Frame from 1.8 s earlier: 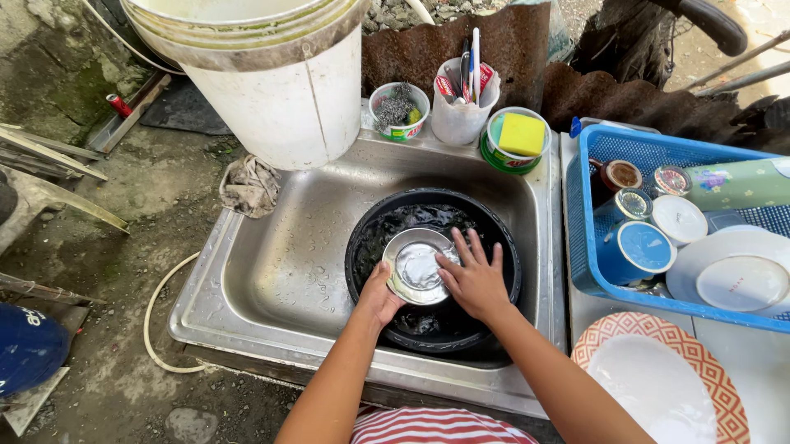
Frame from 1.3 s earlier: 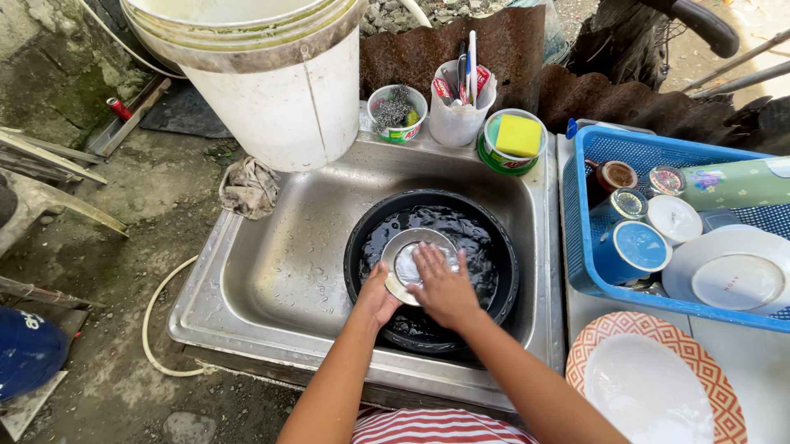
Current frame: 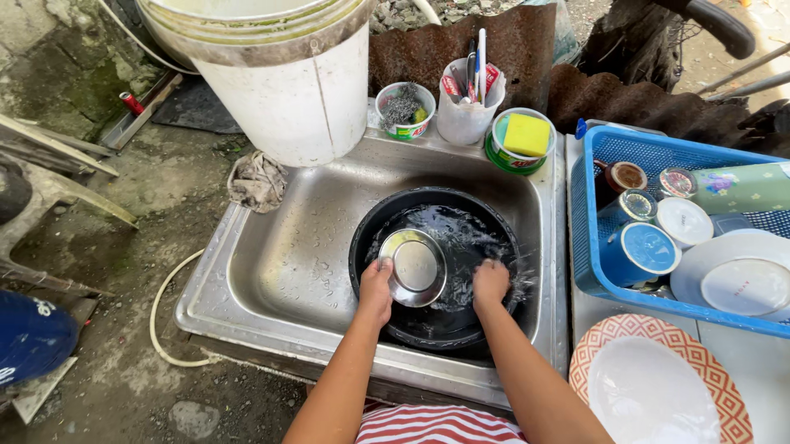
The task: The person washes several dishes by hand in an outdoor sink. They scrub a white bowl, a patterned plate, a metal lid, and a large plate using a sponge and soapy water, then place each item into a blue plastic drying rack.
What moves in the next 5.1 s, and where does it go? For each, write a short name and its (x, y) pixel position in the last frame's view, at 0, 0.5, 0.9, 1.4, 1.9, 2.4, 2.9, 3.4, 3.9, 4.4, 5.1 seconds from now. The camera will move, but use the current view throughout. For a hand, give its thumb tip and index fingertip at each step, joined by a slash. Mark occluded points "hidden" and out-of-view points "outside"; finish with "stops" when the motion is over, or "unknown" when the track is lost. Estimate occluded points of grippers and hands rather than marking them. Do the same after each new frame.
small round metal plate: (412, 268) (416, 259) (428, 290) (437, 275) (428, 264) (422, 268) (429, 277) (424, 271) (446, 273) (424, 274) (421, 270)
left hand: (390, 257)/(398, 253) (401, 258)/(412, 260) (398, 271)/(390, 263) (396, 261)/(409, 255) (385, 259)/(395, 253) (385, 260)/(398, 254) (389, 263)/(399, 256) (393, 259)/(399, 255) (422, 288)/(430, 274) (388, 257)/(414, 262) (391, 253)/(416, 260)
right hand: (482, 251)/(475, 253) (404, 267)/(424, 236) (449, 274)/(445, 268) (412, 275)/(423, 243) (403, 297)/(407, 268) (413, 285)/(410, 265) (398, 309)/(396, 268) (471, 246)/(463, 256) (449, 258)/(446, 249) (422, 274)/(436, 241) (424, 295)/(410, 271)

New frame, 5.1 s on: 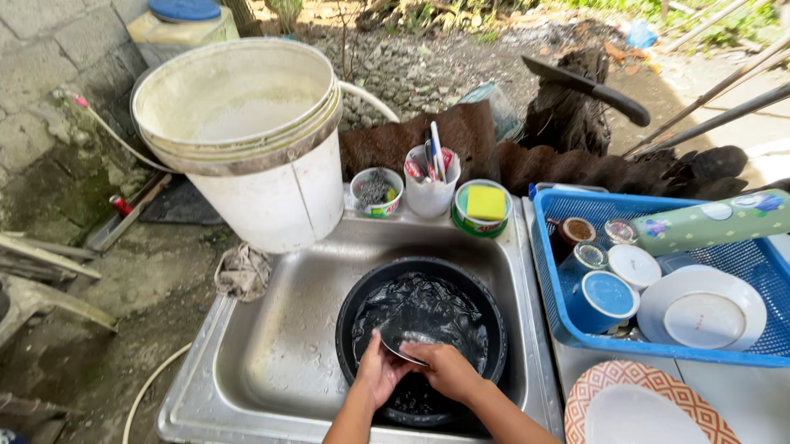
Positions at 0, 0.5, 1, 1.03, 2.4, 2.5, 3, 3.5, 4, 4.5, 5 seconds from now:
small round metal plate: (407, 343) (404, 339) (411, 323) (420, 318) (400, 344) (399, 345) (404, 341) (392, 342) (390, 346) (427, 302) (724, 276)
left hand: (377, 329)/(403, 333) (378, 334)/(388, 329) (388, 335)/(411, 336) (390, 337)/(409, 336) (358, 336)/(377, 329) (357, 335)/(376, 328) (366, 335)/(373, 327) (379, 346)/(373, 329) (371, 326)/(368, 331) (401, 310)/(403, 303) (425, 357)/(434, 357)
right hand: (412, 369)/(396, 345) (456, 317)/(454, 328) (422, 338)/(419, 314) (427, 333)/(426, 313) (397, 364)/(395, 331) (405, 354)/(407, 323) (420, 361)/(413, 339) (432, 314)/(412, 317) (442, 320)/(426, 322) (455, 302)/(459, 292) (775, 261)/(772, 249)

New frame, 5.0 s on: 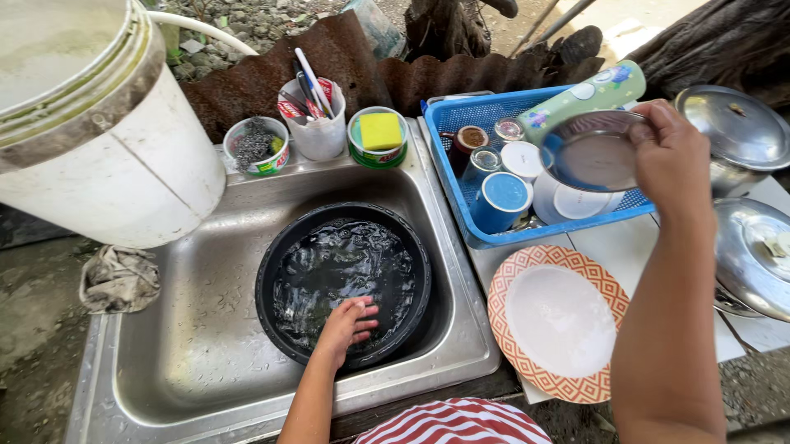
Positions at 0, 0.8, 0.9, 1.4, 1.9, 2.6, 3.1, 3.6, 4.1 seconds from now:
small round metal plate: (597, 152) (587, 211) stops
plate with orange patterned rim: (562, 322) (562, 322) (557, 314) (504, 318) (351, 299) (280, 276) (318, 288) (317, 277) (321, 302)
left hand: (361, 304)/(370, 300) (359, 307)/(369, 304) (359, 307)/(369, 304) (359, 300)/(373, 300) (279, 285)/(298, 271) (234, 279)/(235, 262) (258, 309)/(272, 292) (249, 299)/(272, 282) (264, 306)/(282, 293)
right hand: (634, 127)/(631, 117) (620, 268)/(632, 266) (611, 277)/(621, 281) (573, 301)/(573, 303) (418, 282)/(419, 276) (341, 268)/(335, 263) (296, 335)/(273, 306) (302, 324)/(281, 299) (332, 248)/(321, 248)

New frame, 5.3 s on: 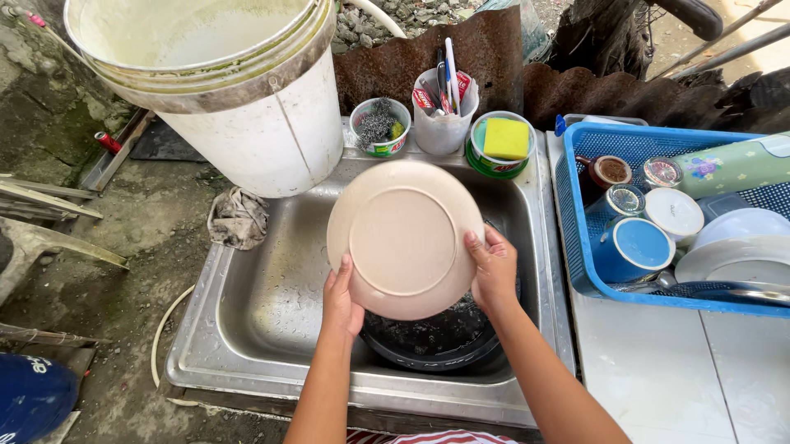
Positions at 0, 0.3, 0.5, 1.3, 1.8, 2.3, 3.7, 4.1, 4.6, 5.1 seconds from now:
plate with orange patterned rim: (405, 239) (385, 271) (393, 270) (434, 288) (425, 237) (433, 286) (429, 290) (432, 290) (435, 290) (407, 279)
left hand: (346, 255)/(349, 246) (352, 265)/(366, 259) (379, 273)/(387, 259) (413, 290)/(419, 273) (428, 271)/(429, 258) (377, 292)/(363, 274) (356, 278)/(386, 274) (355, 279)/(383, 272) (352, 277)/(383, 266) (359, 290)/(376, 278)
right hand: (472, 237)/(466, 229) (456, 257)/(441, 258) (396, 249)/(382, 240) (463, 206)/(451, 210) (445, 263)/(421, 266) (483, 269)/(469, 272) (404, 271)/(413, 236) (376, 285)/(379, 245) (379, 296)/(379, 259) (442, 289)/(460, 269)

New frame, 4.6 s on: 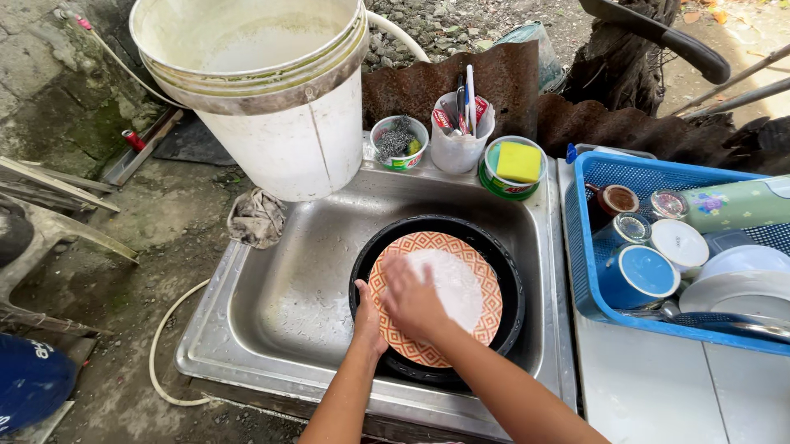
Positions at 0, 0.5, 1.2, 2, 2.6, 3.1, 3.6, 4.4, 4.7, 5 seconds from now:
plate with orange patterned rim: (434, 298) (408, 288) (418, 310) (424, 312) (423, 310) (421, 307) (427, 302) (425, 296) (432, 300) (427, 294)
left hand: (356, 282)/(385, 274) (362, 294)/(378, 285) (369, 301)/(381, 296) (354, 298)/(377, 295) (347, 293)/(379, 294) (366, 307)/(371, 289) (359, 298)/(377, 298) (377, 297)/(393, 297) (369, 293)/(392, 294) (366, 293)/(391, 297)
right hand: (380, 301)/(382, 266) (441, 299)/(459, 282) (416, 302)/(420, 317) (404, 295)/(404, 279) (403, 294)/(404, 282) (379, 314)/(367, 292) (412, 306)/(416, 294) (426, 290)/(438, 283) (396, 292)/(400, 269) (398, 295)/(396, 272)

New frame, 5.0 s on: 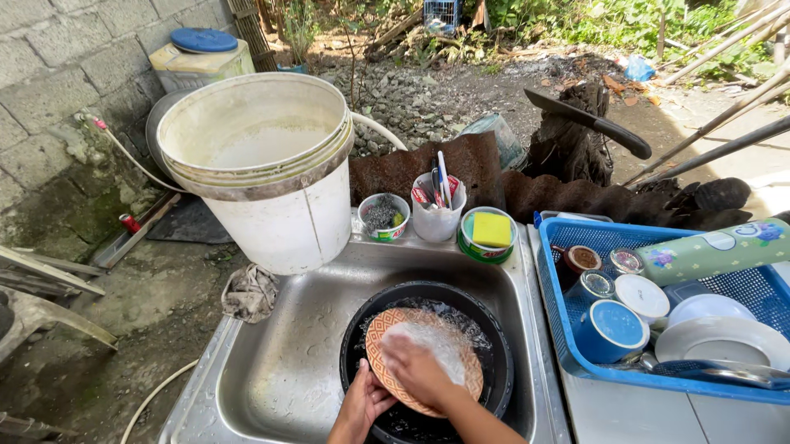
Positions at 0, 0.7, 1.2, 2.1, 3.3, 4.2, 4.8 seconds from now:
left hand: (363, 363)/(388, 367) (359, 364)/(394, 375) (355, 363)/(381, 367) (358, 361)/(387, 369) (354, 355)/(383, 365) (345, 352)/(381, 362) (345, 358)/(370, 360)
right hand: (394, 363)/(392, 340) (413, 354)/(429, 337) (406, 379)/(408, 361) (392, 354)/(389, 336) (394, 357)/(397, 338) (413, 357)/(428, 365) (396, 353)/(391, 334)

